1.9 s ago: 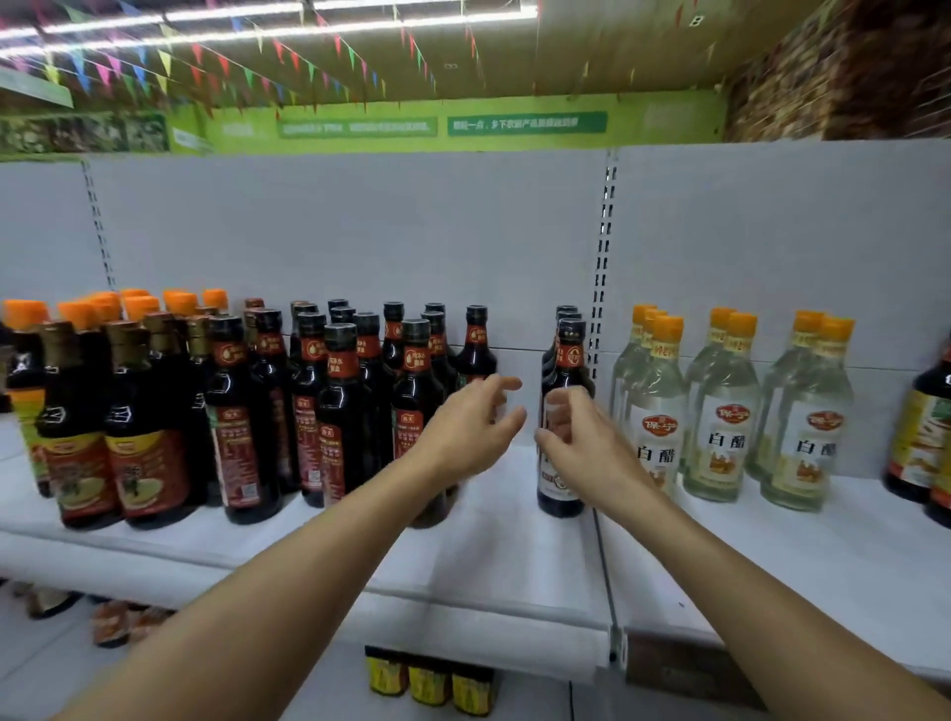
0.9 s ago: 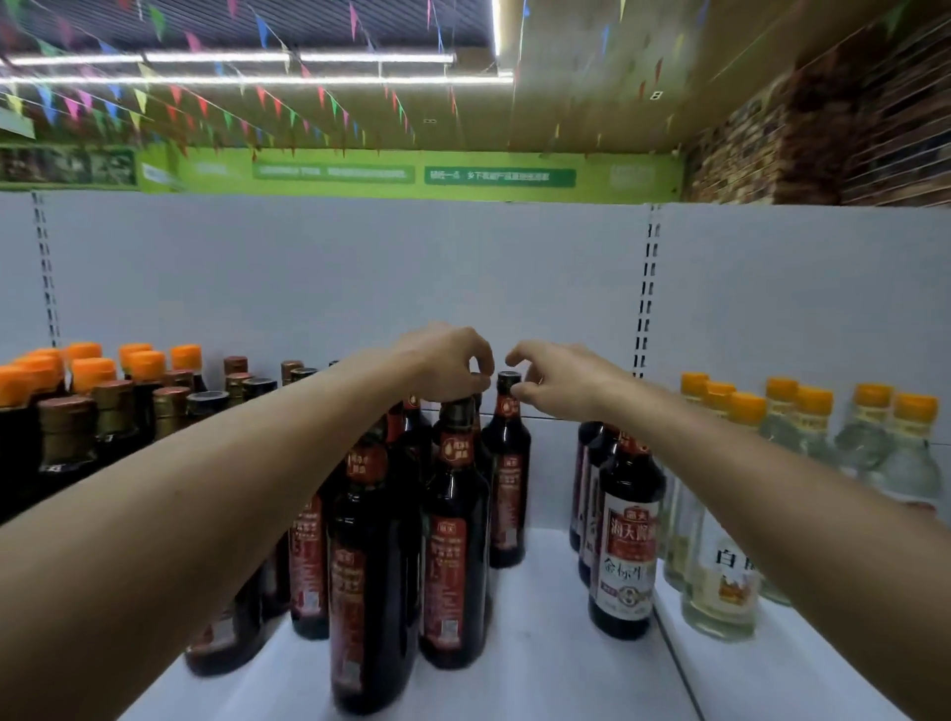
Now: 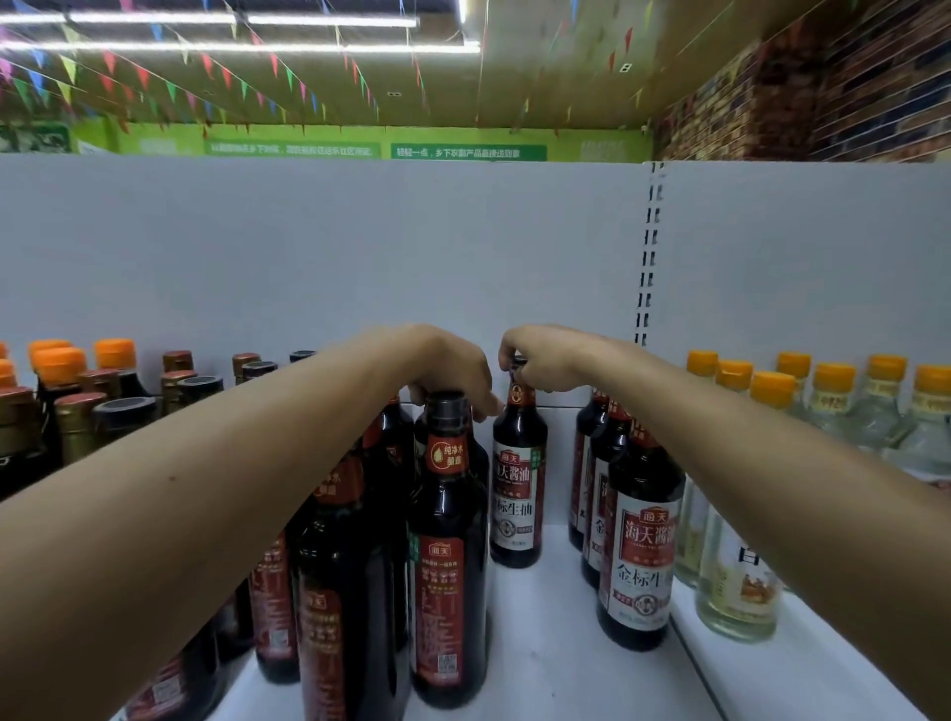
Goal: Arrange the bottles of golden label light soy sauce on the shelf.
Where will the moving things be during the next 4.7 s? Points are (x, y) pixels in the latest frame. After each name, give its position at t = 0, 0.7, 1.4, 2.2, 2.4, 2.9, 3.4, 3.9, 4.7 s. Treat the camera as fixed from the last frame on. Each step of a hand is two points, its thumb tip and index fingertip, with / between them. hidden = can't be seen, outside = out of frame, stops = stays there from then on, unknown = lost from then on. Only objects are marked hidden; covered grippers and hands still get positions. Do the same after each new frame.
dark soy sauce bottle with red and white label: (517, 473) (522, 459) (522, 463) (571, 448) stops
dark soy sauce bottle with red and white label: (478, 476) (478, 476) (481, 481) (507, 496) (518, 494) (522, 490) stops
left hand: (500, 410)/(474, 420) (500, 405)/(474, 415) (491, 410)/(475, 400) (520, 406)/(508, 398) (544, 396)/(522, 395) (517, 393)/(519, 394) (536, 394)/(530, 392) (543, 392)/(522, 396) (548, 394)/(526, 395)
right hand: (523, 366)/(504, 364) (522, 371)/(507, 363) (525, 368)/(510, 359) (530, 367)/(519, 359) (543, 374)/(541, 368) (545, 373)/(528, 356) (558, 370)/(531, 351) (550, 364)/(513, 359) (549, 357)/(521, 355)

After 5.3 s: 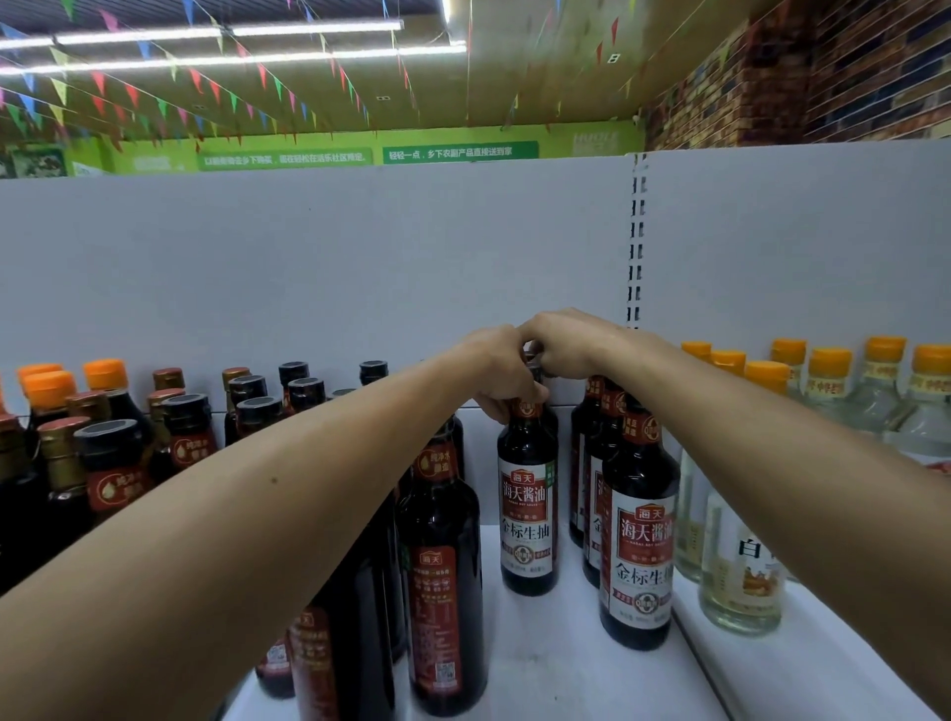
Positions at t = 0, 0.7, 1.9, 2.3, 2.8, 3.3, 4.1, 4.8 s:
dark soy sauce bottle with red and white label: (528, 494) (530, 489) (537, 499) (528, 467) stops
dark soy sauce bottle with red and white label: (441, 572) (441, 572) (441, 572) (441, 572) (441, 572) (484, 535) (534, 512) (539, 506)
left hand: (545, 392)/(526, 387) (549, 393)/(532, 390) (522, 378)/(505, 376) (526, 421)/(491, 353) (526, 603)/(407, 506) (483, 610)/(443, 533) (564, 601)/(516, 544) (557, 589)/(520, 529)
right hand: (545, 357)/(510, 357) (550, 367)/(515, 352) (529, 384)/(507, 364) (525, 507)/(500, 464) (514, 639)/(478, 553) (472, 658)/(499, 568) (549, 621)/(544, 559) (558, 610)/(565, 536)

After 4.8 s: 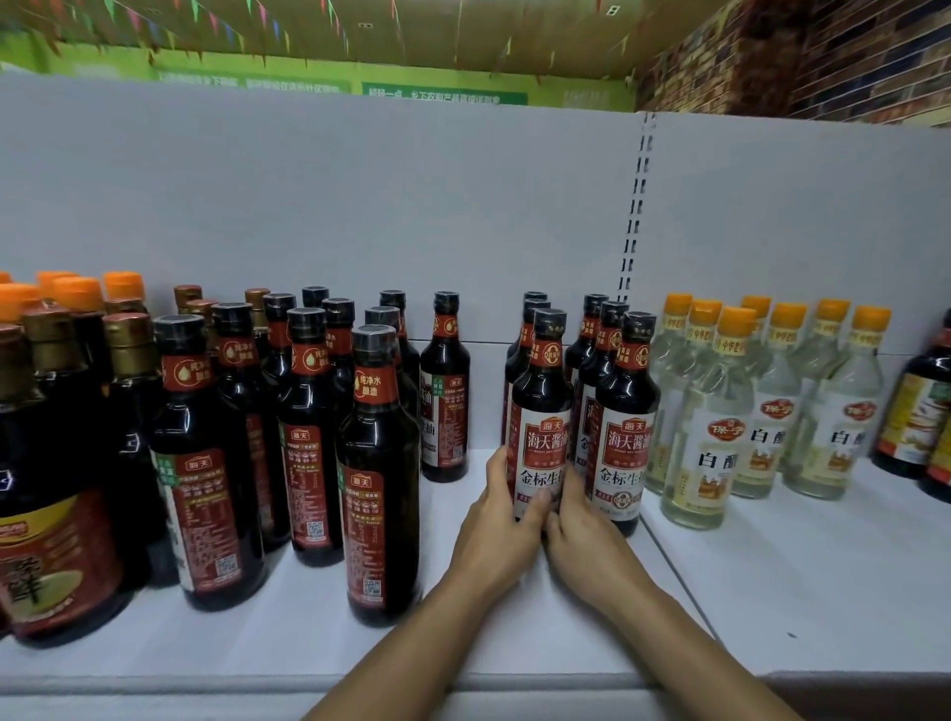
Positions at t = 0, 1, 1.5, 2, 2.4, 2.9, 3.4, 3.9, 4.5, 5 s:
dark soy sauce bottle with red and white label: (444, 389) (444, 389) (444, 389) (444, 389) (444, 389) (444, 389) (450, 382) (461, 376) (469, 371) (468, 368)
left hand: (551, 485)/(521, 441) (516, 479)/(494, 419) (494, 328)/(502, 294) (431, 265)/(440, 269) (426, 279)/(432, 285) (425, 283)/(427, 287) (447, 316)/(434, 306) (458, 310)/(436, 305) (462, 311)/(441, 316) (469, 310)/(449, 310)
right hand: (550, 504)/(557, 448) (526, 483)/(525, 488) (481, 387)/(467, 380) (441, 305)/(433, 296) (442, 288)/(440, 284) (443, 287)/(456, 286) (435, 296)/(460, 304) (454, 298)/(457, 303) (456, 299)/(468, 302) (463, 298)/(466, 299)

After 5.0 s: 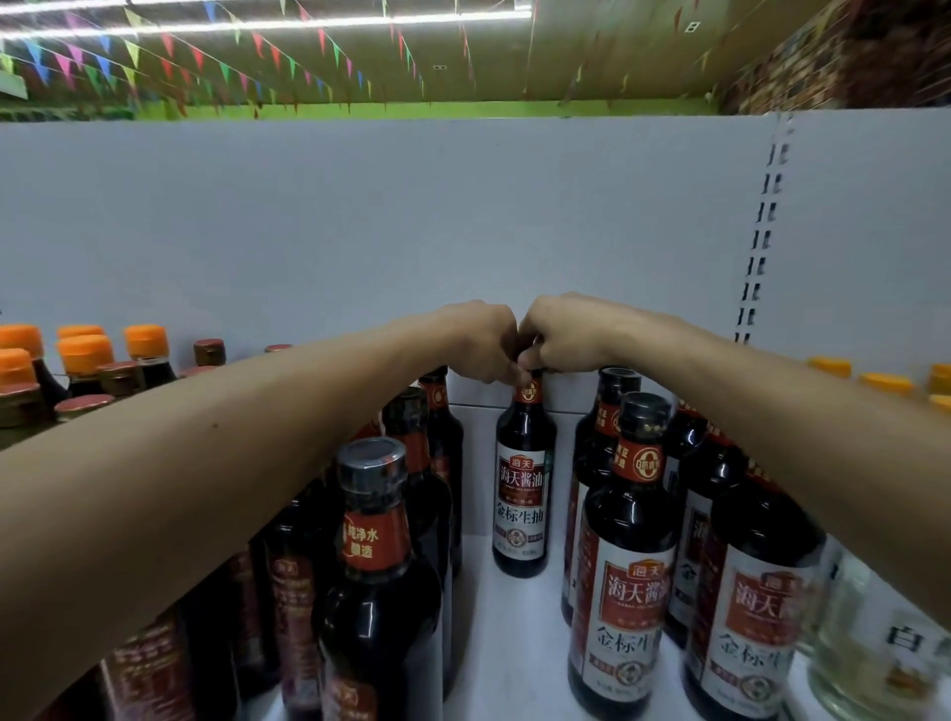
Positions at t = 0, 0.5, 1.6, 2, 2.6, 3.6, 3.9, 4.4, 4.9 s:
dark soy sauce bottle with red and white label: (523, 476) (520, 479) (553, 514) stops
dark soy sauce bottle with red and white label: (443, 461) (443, 461) (462, 507) (469, 515) (501, 514) (514, 516) (515, 519) (526, 543) (526, 543)
dark soy sauce bottle with red and white label: (423, 513) (423, 513) (423, 513) (423, 513) (423, 513) (423, 513) (423, 513) (423, 513) (442, 549)
left hand: (528, 375)/(503, 373) (457, 386)/(444, 377) (469, 388)/(450, 392) (472, 388)/(467, 396) (520, 384)/(505, 395) (545, 380)/(520, 388) (507, 372)/(497, 364) (424, 377)/(430, 373) (452, 385)/(450, 372)
right hand: (521, 360)/(525, 359) (518, 362)/(518, 350) (460, 402)/(459, 360) (465, 406)/(458, 358) (503, 406)/(492, 352) (517, 409)/(507, 358) (503, 379)/(493, 340) (407, 412)/(415, 382) (399, 422)/(438, 422)

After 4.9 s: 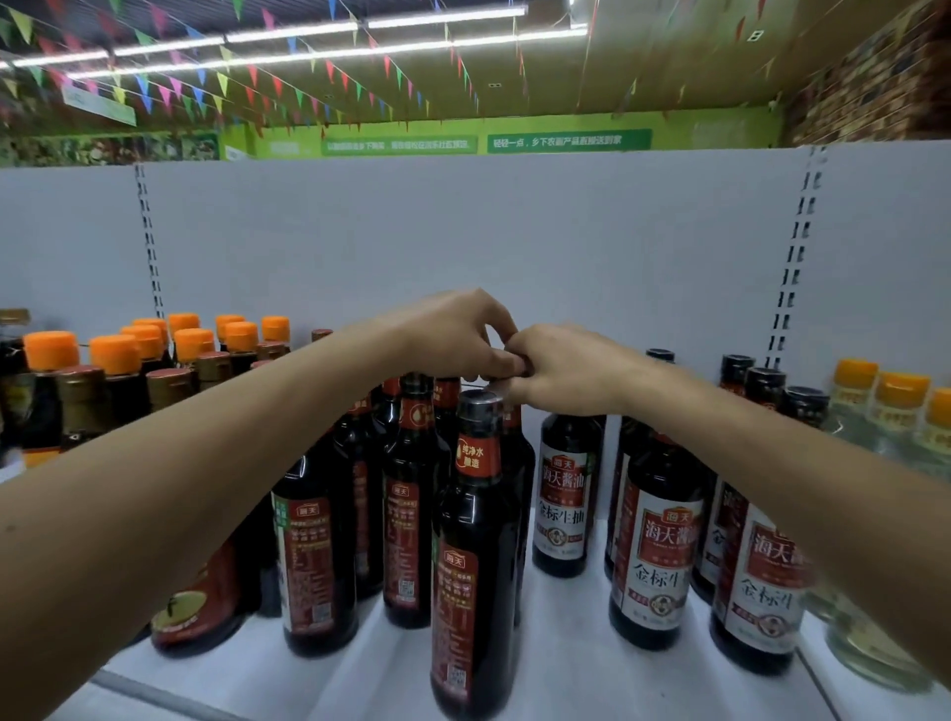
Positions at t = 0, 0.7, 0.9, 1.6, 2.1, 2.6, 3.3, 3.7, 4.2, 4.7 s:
dark soy sauce bottle with red and white label: (516, 483) (548, 518) (555, 515) (560, 505) (561, 504) (560, 489) stops
dark soy sauce bottle with red and white label: (475, 557) (475, 557) (475, 557) (475, 557) (475, 557) (475, 557) (475, 549) (493, 546) (582, 555) (717, 580)
left hand: (526, 362)/(523, 354) (576, 371)/(560, 377) (579, 374)/(566, 383) (583, 381)/(574, 384) (563, 358)/(559, 360) (503, 468)/(519, 455) (498, 602)/(476, 523) (522, 598)/(490, 525) (569, 653)/(560, 535) (739, 715)/(704, 608)
right hand: (486, 388)/(513, 391) (543, 401)/(538, 383) (553, 400)/(553, 388) (561, 402)/(555, 388) (556, 402)/(539, 358) (528, 501)/(507, 459) (468, 643)/(482, 533) (480, 656)/(494, 541) (585, 658)/(597, 560) (695, 700)/(727, 597)

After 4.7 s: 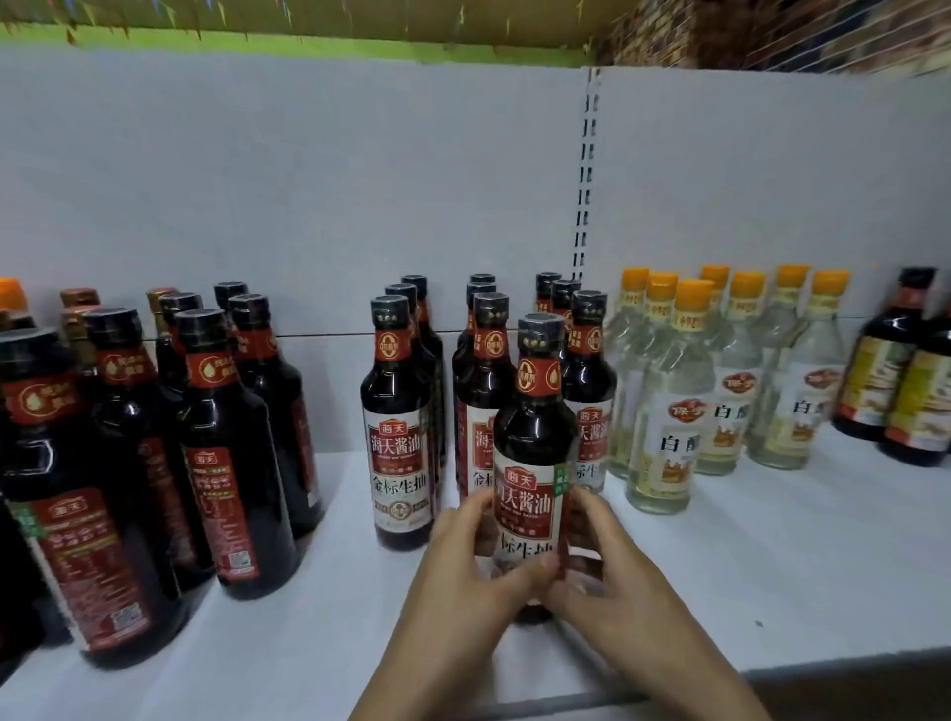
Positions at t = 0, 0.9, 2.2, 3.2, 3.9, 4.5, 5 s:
dark soy sauce bottle with red and white label: (533, 468) (606, 446) stops
dark soy sauce bottle with red and white label: (233, 453) (233, 453) (233, 453) (203, 455) (340, 473) (446, 460) (489, 452)
left hand: (553, 570)/(525, 494) (632, 523)/(591, 455) (426, 528)/(405, 475) (253, 534)/(184, 472) (374, 537)/(335, 500) (478, 542)/(447, 471) (513, 526)/(491, 471)
right hand: (519, 570)/(539, 479) (605, 528)/(612, 450) (442, 554)/(434, 514) (229, 537)/(250, 455) (387, 545)/(395, 491) (454, 550)/(481, 477) (500, 542)/(528, 460)

